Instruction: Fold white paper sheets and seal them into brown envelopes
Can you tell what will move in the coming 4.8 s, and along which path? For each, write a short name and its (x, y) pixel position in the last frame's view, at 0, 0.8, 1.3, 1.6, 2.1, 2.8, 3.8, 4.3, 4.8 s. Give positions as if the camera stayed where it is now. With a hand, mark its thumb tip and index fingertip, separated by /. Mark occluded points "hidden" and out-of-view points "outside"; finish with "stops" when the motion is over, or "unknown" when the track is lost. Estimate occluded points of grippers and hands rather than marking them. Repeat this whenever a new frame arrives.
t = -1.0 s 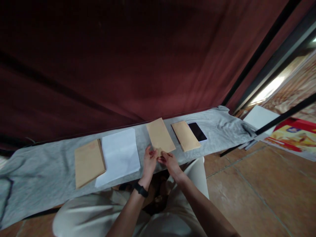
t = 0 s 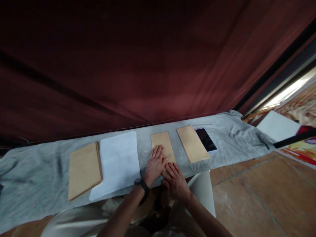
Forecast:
brown envelope: (163, 148) (163, 148) (163, 148) (163, 148) (164, 153) (156, 151) (161, 156) (166, 163) (160, 150)
left hand: (167, 158)/(166, 148) (169, 143)/(171, 136) (163, 186)/(163, 171) (164, 185)/(162, 170) (159, 175)/(162, 171) (161, 166)/(162, 163) (159, 179)/(157, 169) (160, 188)/(160, 178) (163, 172)/(159, 164)
right hand: (163, 181)/(160, 171) (163, 180)/(159, 169) (163, 181)/(160, 169) (173, 179)/(170, 168) (176, 166)/(175, 163) (161, 174)/(157, 168) (176, 154)/(173, 152) (180, 147)/(180, 150) (171, 170)/(173, 169)

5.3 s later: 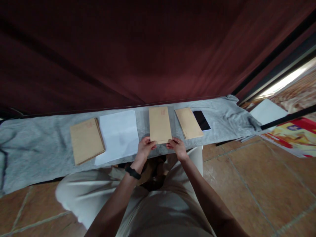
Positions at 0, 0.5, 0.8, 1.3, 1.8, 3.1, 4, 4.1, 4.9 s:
left hand: (159, 142)/(154, 140) (160, 141)/(156, 138) (158, 144)/(157, 140) (164, 152)/(163, 143) (161, 151)/(163, 143) (159, 152)/(159, 142) (156, 152)/(159, 144) (155, 152)/(159, 144) (158, 138)/(153, 131)
right hand: (168, 139)/(169, 142) (165, 150)/(162, 142) (163, 152)/(160, 143) (171, 149)/(168, 141) (164, 149)/(164, 140) (165, 149)/(165, 140) (161, 151)/(161, 140) (159, 152)/(160, 141) (161, 146)/(162, 139)

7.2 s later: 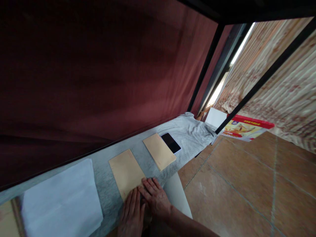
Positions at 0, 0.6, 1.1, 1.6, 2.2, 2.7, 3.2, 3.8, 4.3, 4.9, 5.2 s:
brown envelope: (128, 173) (128, 173) (126, 171) (125, 171) (124, 172) (125, 171) (124, 174) (124, 172) (123, 176) (126, 166) (130, 172)
left hand: (140, 207)/(141, 193) (133, 217)/(133, 201) (130, 207)/(134, 194) unknown
right hand: (142, 203)/(138, 188) (148, 196)/(144, 185) (145, 183)/(143, 180) (124, 191)/(123, 177) unknown

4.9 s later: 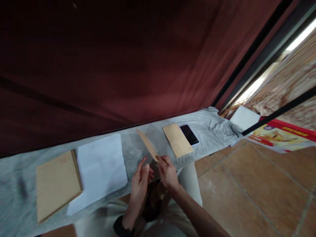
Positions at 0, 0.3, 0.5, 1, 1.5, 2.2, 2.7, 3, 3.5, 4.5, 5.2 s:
brown envelope: (148, 145) (151, 150) (157, 151) (177, 136) (177, 139) stops
left hand: (149, 166)/(145, 159) (157, 167)/(156, 164) (162, 165)/(160, 160) (179, 148)/(176, 146) (177, 150)/(174, 147) (174, 152)/(172, 146) (175, 152)/(171, 146) (171, 146)/(168, 140) (170, 142)/(171, 141) (127, 183)/(114, 176) (127, 188)/(132, 177)
right hand: (159, 163)/(154, 159) (164, 162)/(163, 164) (171, 160)/(170, 160) (192, 145)/(192, 145) (192, 149)/(190, 148) (191, 149)/(189, 148) (191, 149)/(189, 148) (195, 142)/(193, 140) (179, 125)/(177, 126) (153, 172)/(149, 163) (151, 168)/(148, 163)

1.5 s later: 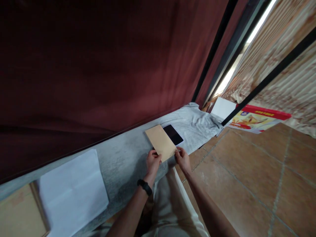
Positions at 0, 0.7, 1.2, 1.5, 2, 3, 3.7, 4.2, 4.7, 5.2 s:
white paper sheet: (73, 192) (73, 192) (73, 192) (73, 192) (73, 192) (71, 198) (76, 201) (125, 174) (129, 169) (123, 171)
left hand: (162, 154)/(159, 152) (160, 157)/(157, 151) (160, 157)/(156, 151) (156, 152)/(152, 146) (154, 148)/(156, 145) (108, 207)/(90, 203) (108, 212)/(113, 197) (140, 193)/(139, 185) (112, 193)/(113, 186) (126, 200)/(122, 187)
right hand: (177, 151)/(176, 149) (176, 151)/(175, 149) (176, 151)/(175, 149) (179, 143)/(177, 141) (161, 127)/(160, 129) (138, 185)/(132, 177) (135, 181)/(132, 177) (146, 170)/(146, 169) (149, 166)/(149, 165) (150, 168)/(150, 158)

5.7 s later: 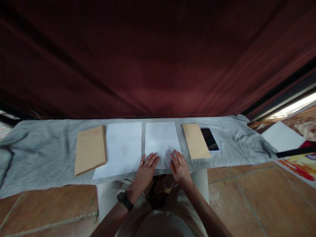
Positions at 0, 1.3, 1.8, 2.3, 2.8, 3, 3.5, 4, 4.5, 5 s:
white paper sheet: (162, 145) (164, 142) (164, 142) (164, 142) (164, 142) (163, 143) (163, 143) (162, 138) (161, 135) (161, 133)
left hand: (149, 168)/(160, 159) (166, 165)/(173, 158) unknown
right hand: (172, 164)/(170, 154) (167, 169)/(165, 159) (167, 168)/(165, 158) (168, 166)/(165, 159) (173, 168)/(166, 162) (176, 166)/(170, 162) (177, 162)/(174, 161) (178, 146)/(177, 150) (176, 137)/(178, 140) (176, 132)/(177, 136)

